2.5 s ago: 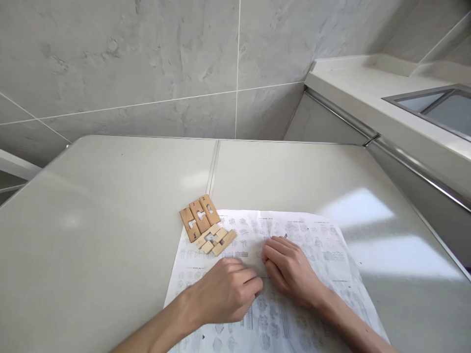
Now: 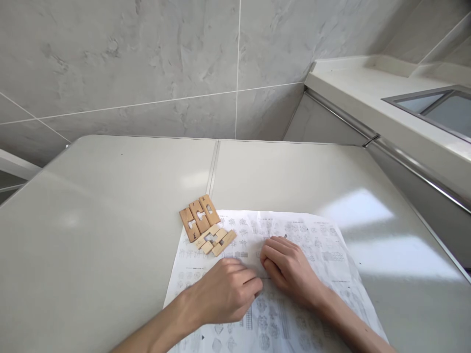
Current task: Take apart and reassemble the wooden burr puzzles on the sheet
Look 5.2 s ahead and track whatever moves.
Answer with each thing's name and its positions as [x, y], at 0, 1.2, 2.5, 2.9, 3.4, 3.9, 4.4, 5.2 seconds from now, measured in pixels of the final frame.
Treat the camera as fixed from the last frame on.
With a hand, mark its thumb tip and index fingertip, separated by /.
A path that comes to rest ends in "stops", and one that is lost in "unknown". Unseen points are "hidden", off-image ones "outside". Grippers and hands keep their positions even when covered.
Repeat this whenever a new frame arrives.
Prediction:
brown wooden slat with side notch: [190, 225] hidden [185, 217] [185, 217] [184, 216] [247, 241] [271, 237] [270, 225]
brown wooden slat with T-shaped notch: [200, 217] [200, 217] [193, 211] [192, 211] [193, 209] [261, 237] [284, 237] [282, 230]
brown wooden slat with oval slot: [210, 210] [210, 210] [204, 205] [203, 203] [204, 203] [297, 241] [314, 242] [303, 235]
left hand: [246, 285]/[249, 300] [214, 225]/[225, 233] [208, 213]/[197, 188] [208, 214]/[191, 186] [208, 214]/[189, 183] [276, 266]/[271, 204] [300, 267]/[287, 214] [268, 232]/[253, 244]
right hand: [270, 253]/[270, 271] [271, 253]/[272, 269] [271, 250]/[278, 268] [271, 250]/[276, 267] [271, 251]/[274, 268] [286, 225]/[264, 226] [293, 211]/[269, 220] [293, 210]/[267, 212]

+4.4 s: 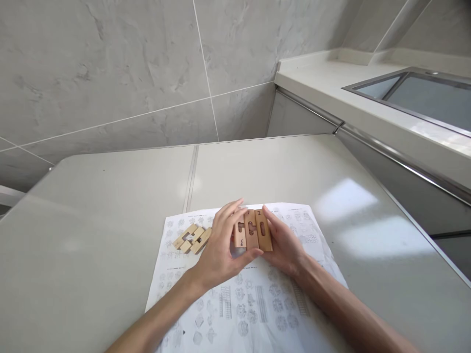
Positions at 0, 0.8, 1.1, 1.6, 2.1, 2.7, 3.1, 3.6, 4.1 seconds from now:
brown wooden slat with side notch: [240, 231] [241, 220] [241, 220] [247, 230] [243, 232] [240, 233] [240, 234] [232, 221] [233, 223]
brown wooden slat with T-shaped notch: [251, 229] [250, 223] [250, 223] [251, 217] [248, 222] [247, 226] [247, 228] [254, 229] [257, 227]
brown wooden slat with oval slot: [263, 229] [263, 226] [263, 225] [264, 225] [261, 230] [258, 233] [258, 234] [248, 219] [249, 220]
left hand: [265, 255]/[251, 208] [238, 227]/[226, 241] [243, 233]/[232, 247] [233, 229]/[231, 243] [234, 231]/[224, 247] [237, 233]/[224, 249] [237, 233]/[224, 249] [219, 213]/[217, 236] [221, 215]/[219, 236]
right hand: [259, 204]/[239, 216] [260, 203]/[238, 209] [262, 204]/[239, 208] [263, 202]/[244, 204] [260, 207]/[242, 206] [257, 213]/[242, 208] [259, 214]/[242, 209] [257, 217]/[243, 210] [246, 236]/[250, 199]

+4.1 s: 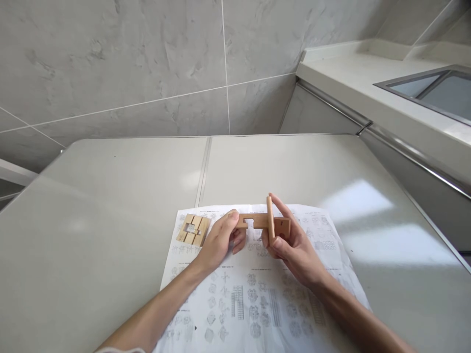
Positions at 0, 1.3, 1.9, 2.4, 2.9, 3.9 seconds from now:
brown wooden slat with side notch: [251, 221] [260, 230] stops
brown wooden slat with oval slot: [271, 220] [265, 233] [266, 234] [272, 228] [271, 230] [268, 230]
left hand: [239, 211]/[235, 233] [251, 223]/[249, 245] stops
right hand: [268, 237]/[269, 197] [283, 214]/[252, 222] [282, 220]/[259, 238] [274, 221]/[261, 231] [272, 231]/[263, 244] [270, 234]/[263, 249]

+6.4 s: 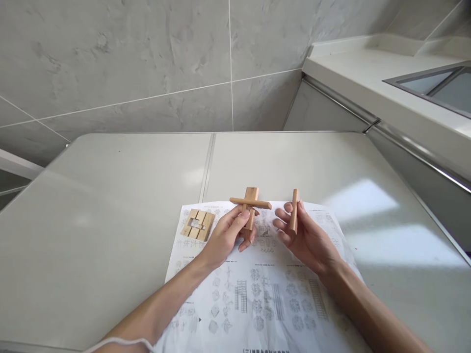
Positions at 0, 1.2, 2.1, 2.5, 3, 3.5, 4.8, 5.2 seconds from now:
brown wooden slat with side notch: [249, 208] [258, 215] [264, 223] [262, 222] [265, 217] [262, 216] [312, 196] [313, 197]
brown wooden slat with T-shaped notch: [294, 212] [278, 212] [257, 216] [257, 214] [262, 205] [260, 204] [313, 190] [314, 190]
brown wooden slat with oval slot: [250, 203] [256, 209] [268, 219] [267, 217] [272, 212] [270, 212] [316, 196] [316, 196]
left hand: [252, 210]/[257, 221] [258, 218]/[262, 231] [266, 229]/[264, 251] [272, 247]/[270, 250] [260, 227]/[261, 247] [254, 218]/[259, 243] [256, 218]/[259, 238] [257, 218]/[260, 238]
right hand: [297, 201]/[290, 213] [282, 220]/[266, 206] [270, 220]/[265, 221] [271, 220]/[266, 220] [272, 220]/[277, 235] [269, 223]/[269, 244] [309, 195]/[308, 205] [313, 193]/[308, 202]

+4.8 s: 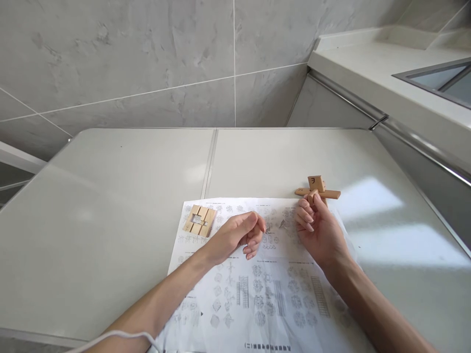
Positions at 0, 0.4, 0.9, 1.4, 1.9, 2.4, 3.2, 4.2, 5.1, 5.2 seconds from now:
pale notched wooden block: [191, 219] [191, 219] [191, 219] [194, 222] [193, 221] [240, 306] [234, 324] [237, 335] [235, 339] [235, 343]
pale notched wooden block: [199, 221] [199, 221] [199, 221] [201, 222] [201, 222] [250, 311] [249, 339] outside stops
pale notched wooden block: [208, 223] [208, 223] [208, 223] [208, 222] [210, 221] [261, 303] [260, 322] [269, 329] [285, 352] [282, 349]
left hand: [259, 214]/[262, 235] [260, 214]/[262, 235] [265, 223]/[266, 247] [214, 242]/[219, 208] [218, 236]/[216, 206] [272, 341]/[273, 279] [247, 352]/[246, 294] [249, 349]/[237, 290] [247, 349]/[235, 295] [247, 351]/[238, 297]
right hand: [313, 192]/[312, 202] [317, 190]/[312, 199] [286, 203]/[288, 217] [284, 203]/[285, 215] [282, 205]/[283, 217] [274, 245]/[275, 252] [266, 327]/[262, 304] [266, 343]/[271, 294] outside/[279, 325] [283, 352]/[274, 326]

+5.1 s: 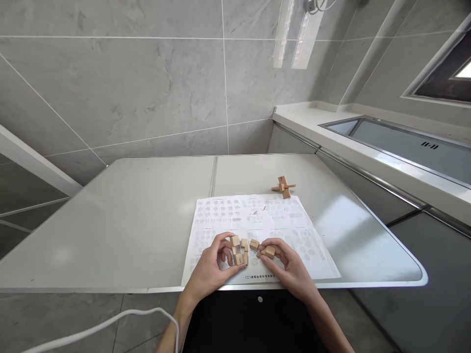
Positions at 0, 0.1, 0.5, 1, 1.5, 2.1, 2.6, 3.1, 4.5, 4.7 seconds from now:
pale notched wooden block: [236, 250] [237, 250] [242, 258] [240, 252] [238, 245] [235, 237] [241, 246] [247, 254] [231, 244] [231, 244]
pale notched wooden block: [262, 248] [261, 248] [255, 249] [251, 259] [267, 248] [256, 239] [256, 250] [246, 251] [228, 239] [228, 239]
left hand: [244, 266]/[236, 236] [244, 267]/[237, 236] [247, 275]/[244, 245] [243, 265]/[243, 238] [233, 247]/[236, 244] [234, 240]/[236, 231] [248, 255]/[241, 232] [258, 270]/[248, 242] [240, 252]/[230, 232] [240, 252]/[230, 232]
right hand: [263, 254]/[261, 249] [262, 253]/[259, 251] [254, 255]/[248, 250] [247, 265]/[246, 268] [267, 245]/[259, 245] [261, 246]/[253, 229] [257, 248]/[252, 249] [255, 247]/[252, 254] [250, 249]/[250, 247] [247, 250]/[248, 241]

